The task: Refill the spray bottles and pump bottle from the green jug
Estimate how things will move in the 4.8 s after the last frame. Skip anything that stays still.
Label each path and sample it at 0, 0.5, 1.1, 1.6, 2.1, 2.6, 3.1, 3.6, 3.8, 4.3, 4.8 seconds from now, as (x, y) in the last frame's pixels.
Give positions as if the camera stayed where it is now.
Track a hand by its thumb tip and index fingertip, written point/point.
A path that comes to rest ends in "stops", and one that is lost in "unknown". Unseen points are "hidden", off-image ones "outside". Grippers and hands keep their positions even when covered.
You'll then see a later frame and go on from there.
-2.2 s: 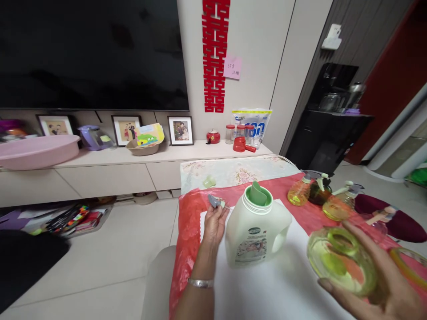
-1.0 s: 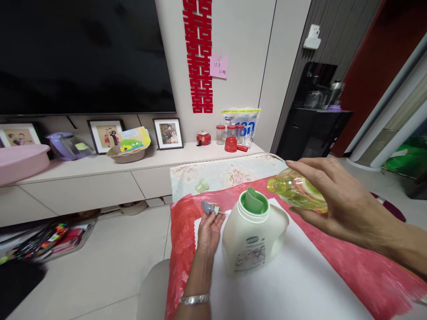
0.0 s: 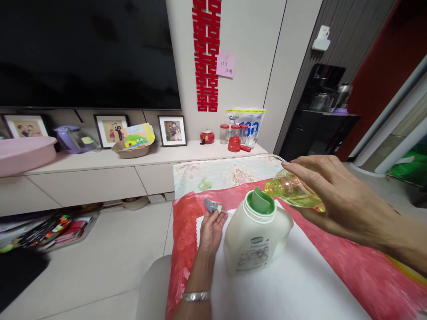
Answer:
yellow-green clear spray bottle: (296, 190) (292, 190) (293, 187) (294, 186) (295, 185) (296, 183) (297, 182) (297, 180) stops
right hand: (295, 197)/(286, 168) (296, 196)/(283, 168) (303, 194)/(283, 167) (305, 192)/(283, 166) (302, 190)/(285, 164) (307, 187)/(285, 164) (310, 186)/(286, 163) (308, 185)/(286, 163) (305, 186)/(286, 163) (306, 184)/(286, 162) (312, 184)/(286, 162)

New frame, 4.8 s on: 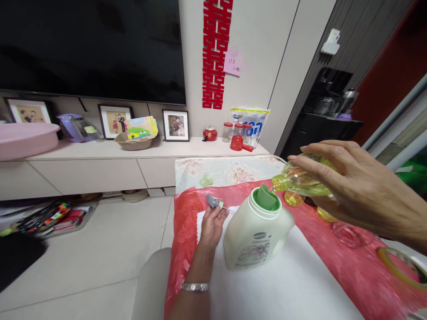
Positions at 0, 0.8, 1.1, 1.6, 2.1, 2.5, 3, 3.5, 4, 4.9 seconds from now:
yellow-green clear spray bottle: (306, 177) (305, 174) (304, 174) (303, 173) (302, 173) (300, 173) (298, 175) (297, 175) (304, 177) (302, 298)
grey spray head with green collar: (213, 202) (214, 201) (214, 201) (214, 201) (214, 201) (214, 202) (213, 201) (213, 201) (212, 202) (180, 199)
left hand: (220, 206)/(216, 203) (221, 206)/(216, 203) (221, 206)/(216, 204) (221, 206)/(216, 204) (221, 207)/(216, 204) (221, 206)/(216, 204) (221, 206)/(216, 203) (221, 206)/(216, 201) (221, 207)/(215, 202) (185, 193)/(181, 196)
right hand: (318, 184)/(295, 160) (326, 179)/(295, 158) (323, 177)/(294, 158) (315, 175)/(293, 158) (314, 175)/(294, 159) (309, 176)/(288, 162) (306, 181)/(281, 168) (308, 178)/(279, 174) (307, 181)/(282, 176) (297, 314)/(294, 262)

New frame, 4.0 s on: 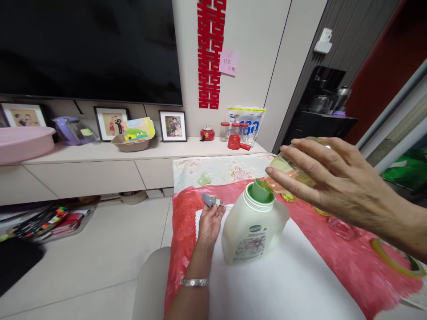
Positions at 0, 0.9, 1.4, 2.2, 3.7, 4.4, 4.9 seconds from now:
yellow-green clear spray bottle: (294, 170) (296, 286) (267, 295) (259, 312) outside (243, 318) (242, 308)
grey spray head with green collar: (210, 200) (178, 197) (160, 238) (214, 273) (195, 264) (196, 262) (196, 259)
left hand: (218, 204)/(213, 200) (182, 191)/(179, 194) (169, 245)/(167, 236) (226, 295)/(225, 268) (203, 279)/(216, 272) (205, 278)/(209, 263) (204, 276)/(205, 259)
right hand: (298, 174)/(273, 170) (292, 302)/(289, 253) (261, 310)/(264, 262) outside/(255, 272) outside/(259, 281) outside/(255, 272) outside/(257, 266)

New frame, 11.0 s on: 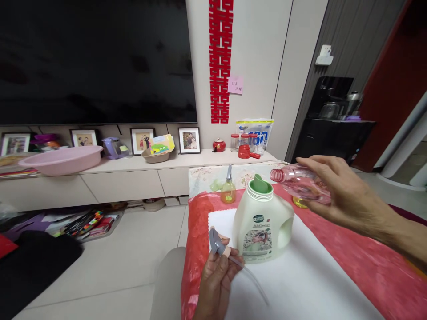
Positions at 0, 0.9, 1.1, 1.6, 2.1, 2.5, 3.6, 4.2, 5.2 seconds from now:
pink clear spray bottle: (302, 182) (292, 177) (292, 177) (292, 175) (293, 173) (293, 170) (294, 167) (294, 165) (293, 163)
right hand: (306, 193)/(299, 162) (301, 184)/(285, 157) (301, 182)/(283, 157) (308, 178)/(281, 154) (311, 178)/(284, 154) (309, 176)/(286, 152) (309, 172)/(287, 151) (312, 168)/(286, 150) (311, 163)/(286, 148)

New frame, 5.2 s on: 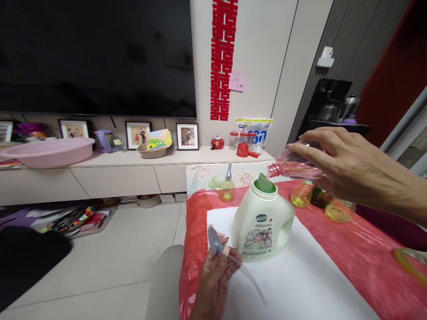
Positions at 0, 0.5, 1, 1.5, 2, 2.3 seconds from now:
pink clear spray bottle: (300, 163) (298, 162) (296, 160) (292, 158) (287, 160) (288, 168)
right hand: (317, 163)/(294, 147) (314, 163)/(292, 147) (315, 163)/(290, 147) (308, 161)/(283, 148) (306, 159)/(277, 153) (305, 173)/(284, 155)

